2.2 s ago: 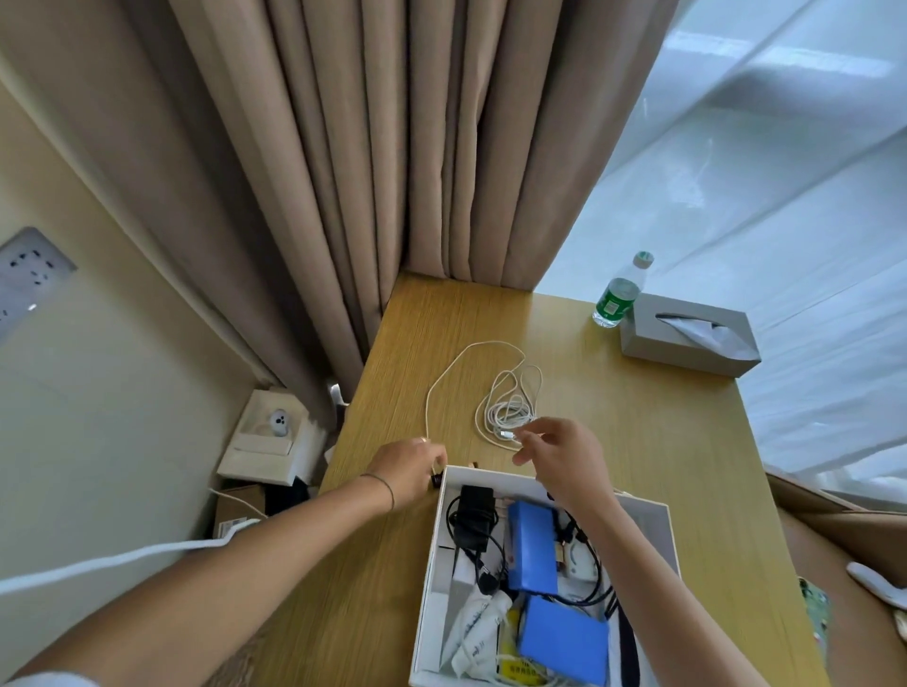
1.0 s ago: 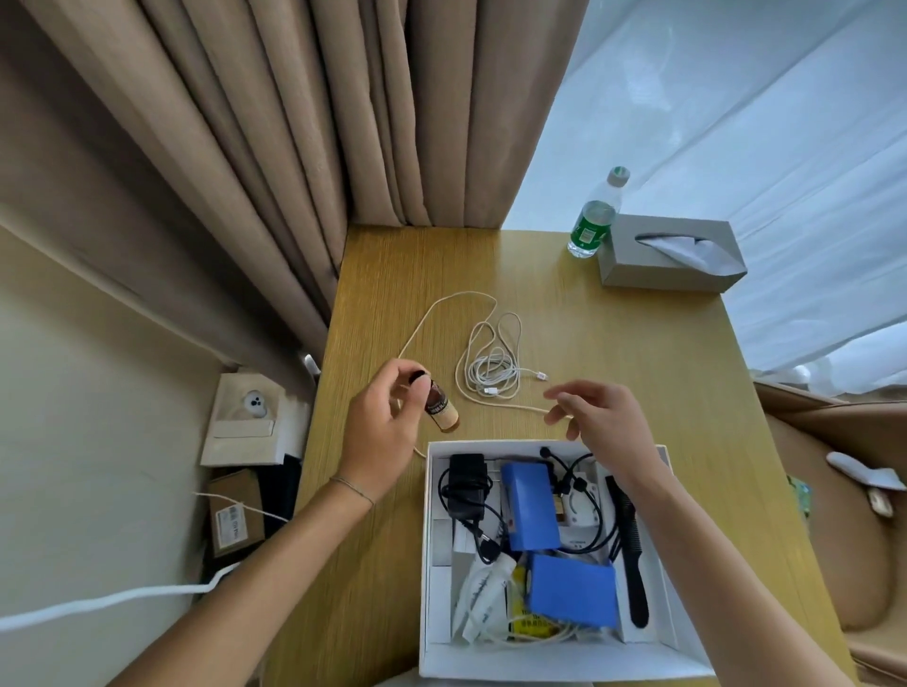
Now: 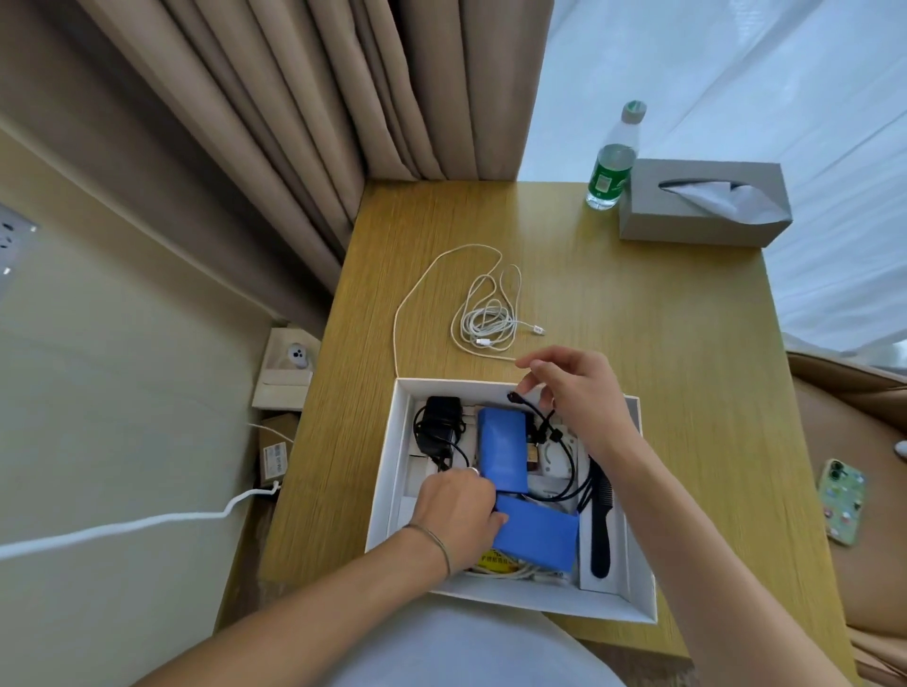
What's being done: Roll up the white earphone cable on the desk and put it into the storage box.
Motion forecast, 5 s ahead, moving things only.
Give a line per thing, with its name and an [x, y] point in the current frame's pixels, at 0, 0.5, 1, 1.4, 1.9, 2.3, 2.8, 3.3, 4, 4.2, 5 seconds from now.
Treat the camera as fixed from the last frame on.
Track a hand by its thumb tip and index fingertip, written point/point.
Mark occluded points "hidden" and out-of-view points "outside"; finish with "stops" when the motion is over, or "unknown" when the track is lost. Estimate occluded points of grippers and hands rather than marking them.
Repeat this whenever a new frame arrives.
small brown bottle: [465, 516] [478, 533] stops
long white earphone cable: [401, 306] [401, 306] [401, 306] [420, 255] [435, 161] outside [309, 38] [389, 148] [353, 218] [345, 236] [403, 332]
left hand: [505, 500]/[481, 499] [481, 395]/[481, 406] [419, 335]/[425, 345] [404, 322]/[415, 317] [441, 194]/[444, 225] outside outside [384, 130]/[395, 185] [316, 110]/[376, 170] [317, 147]/[353, 208] [437, 296]/[445, 357]
right hand: [541, 364]/[519, 368] [518, 325]/[512, 338] [491, 349]/[493, 349] [468, 314]/[467, 319] [523, 161]/[516, 162] [547, 167]/[524, 175] [331, 132]/[282, 189] [435, 154]/[412, 200] [386, 293]/[392, 353] [427, 322]/[436, 365] [507, 317]/[481, 359]

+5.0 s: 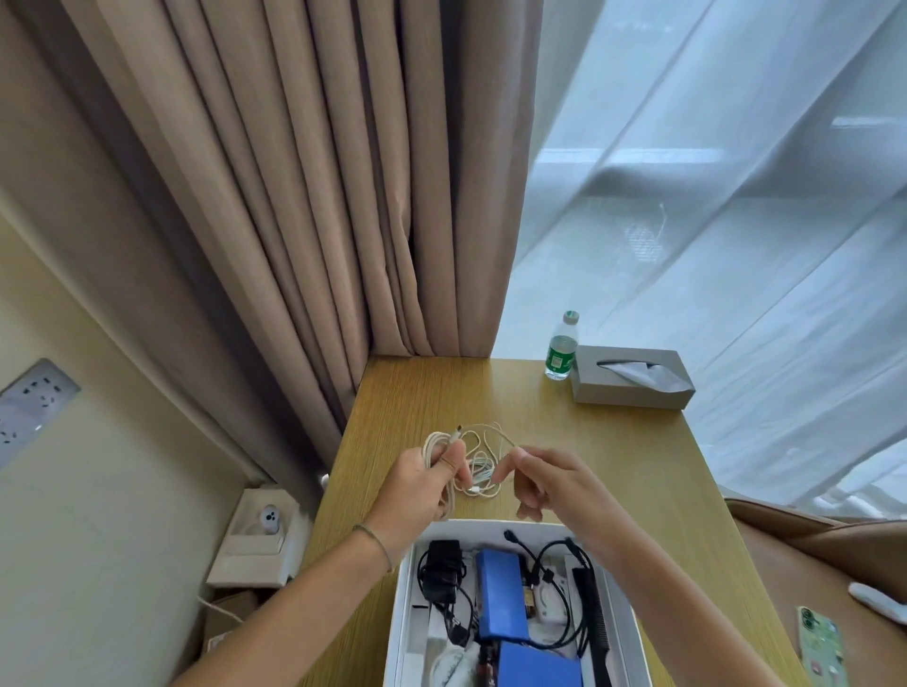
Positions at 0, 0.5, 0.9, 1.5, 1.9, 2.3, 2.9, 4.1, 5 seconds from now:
long white earphone cable: [441, 465] [465, 536] [518, 574] outside [582, 677] [525, 551] stops
coiled white cable: [480, 466] [480, 466] [480, 466] [480, 466] [480, 466] [480, 466] [471, 469] [480, 425] [574, 595]
left hand: [464, 438]/[471, 483] [472, 485]/[496, 518] [514, 585]/[520, 587] outside/[594, 662] outside/[584, 621] [520, 527]/[518, 528] [438, 490]/[446, 496] [516, 446]/[482, 401] [588, 620]/[572, 583]
right hand: [512, 453]/[495, 486] [480, 538]/[476, 595] [568, 574]/[550, 585] [603, 606]/[581, 611] [605, 589]/[585, 596] [575, 523]/[558, 531] [495, 472]/[480, 464] [497, 427]/[485, 431] [620, 568]/[608, 576]

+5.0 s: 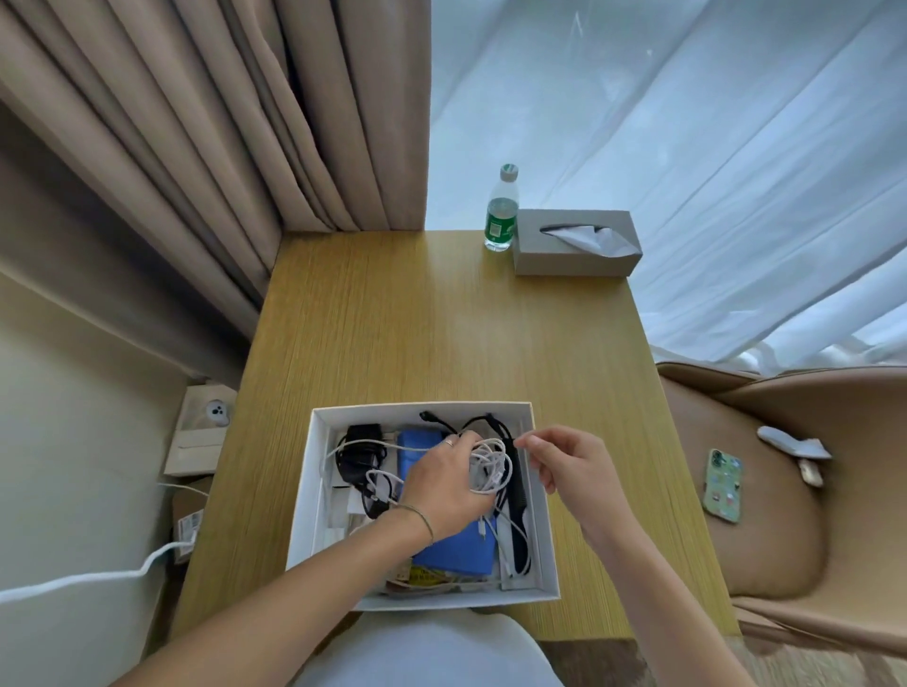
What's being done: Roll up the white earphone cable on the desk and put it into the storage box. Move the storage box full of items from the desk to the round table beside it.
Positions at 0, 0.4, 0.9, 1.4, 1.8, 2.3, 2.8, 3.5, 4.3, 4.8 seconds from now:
small brown bottle: [402, 550] [402, 550] [402, 550] [402, 550] [404, 543] [410, 580] outside outside hidden hidden
long white earphone cable: [397, 446] [397, 446] [397, 446] [397, 446] [435, 443] [458, 524] outside hidden hidden hidden
coiled white cable: [489, 465] [487, 475] [478, 477] [478, 477] [493, 476] [528, 569] outside hidden hidden hidden
white storage box: [424, 506] [424, 506] [425, 503] [425, 504] [437, 493] [463, 552] outside outside hidden hidden
left hand: [498, 487]/[486, 454] [490, 483]/[482, 440] [308, 465]/[291, 483] [310, 493]/[287, 521] [315, 473]/[289, 499] [350, 473]/[314, 488] [462, 631]/[419, 644] outside unknown
right hand: [528, 440]/[514, 448] [537, 455]/[524, 469] [520, 477]/[556, 505] [534, 485]/[553, 520] [556, 493]/[574, 525] [594, 632]/outside outside unknown

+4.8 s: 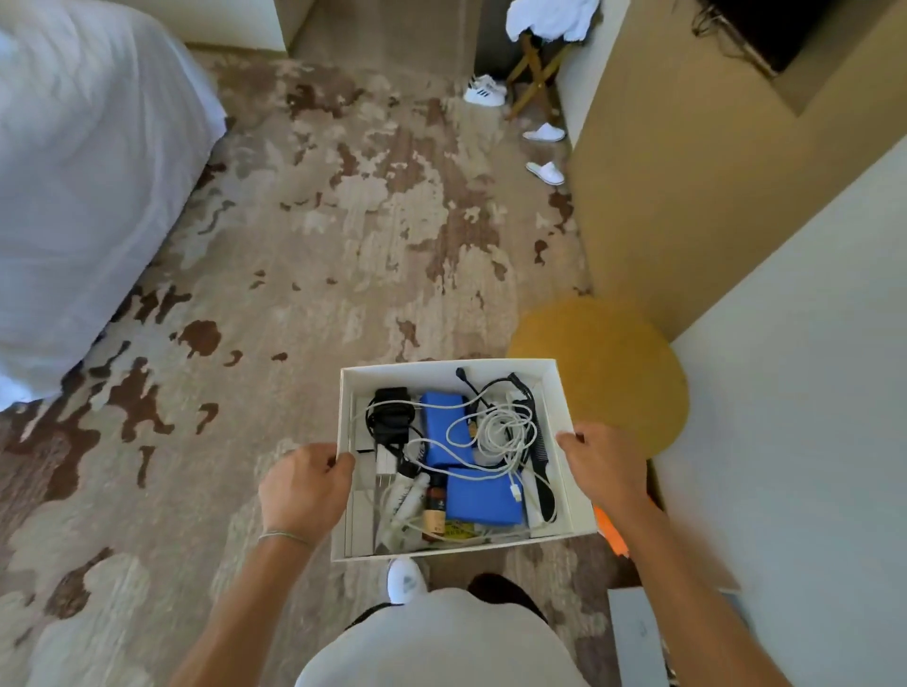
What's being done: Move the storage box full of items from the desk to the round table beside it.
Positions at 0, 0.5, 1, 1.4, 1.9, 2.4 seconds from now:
small brown bottle: [435, 507] [558, 424] [613, 398] [612, 379] stops
long white earphone cable: [442, 407] [573, 348] [617, 340] [615, 330] stops
coiled white cable: [503, 431] [619, 377] [657, 363] [649, 350] stops
white storage box: [458, 459] [584, 387] [630, 369] [625, 355] stops
left hand: [340, 461]/[327, 491] [493, 368]/[490, 382] [557, 355]/[555, 365] [560, 346]/[558, 352] stops
right hand: [564, 435]/[584, 461] [669, 391]/[674, 410] [692, 376]/[707, 389] [681, 362]/[696, 370] [677, 362]/[691, 370] [686, 362]/[691, 372]

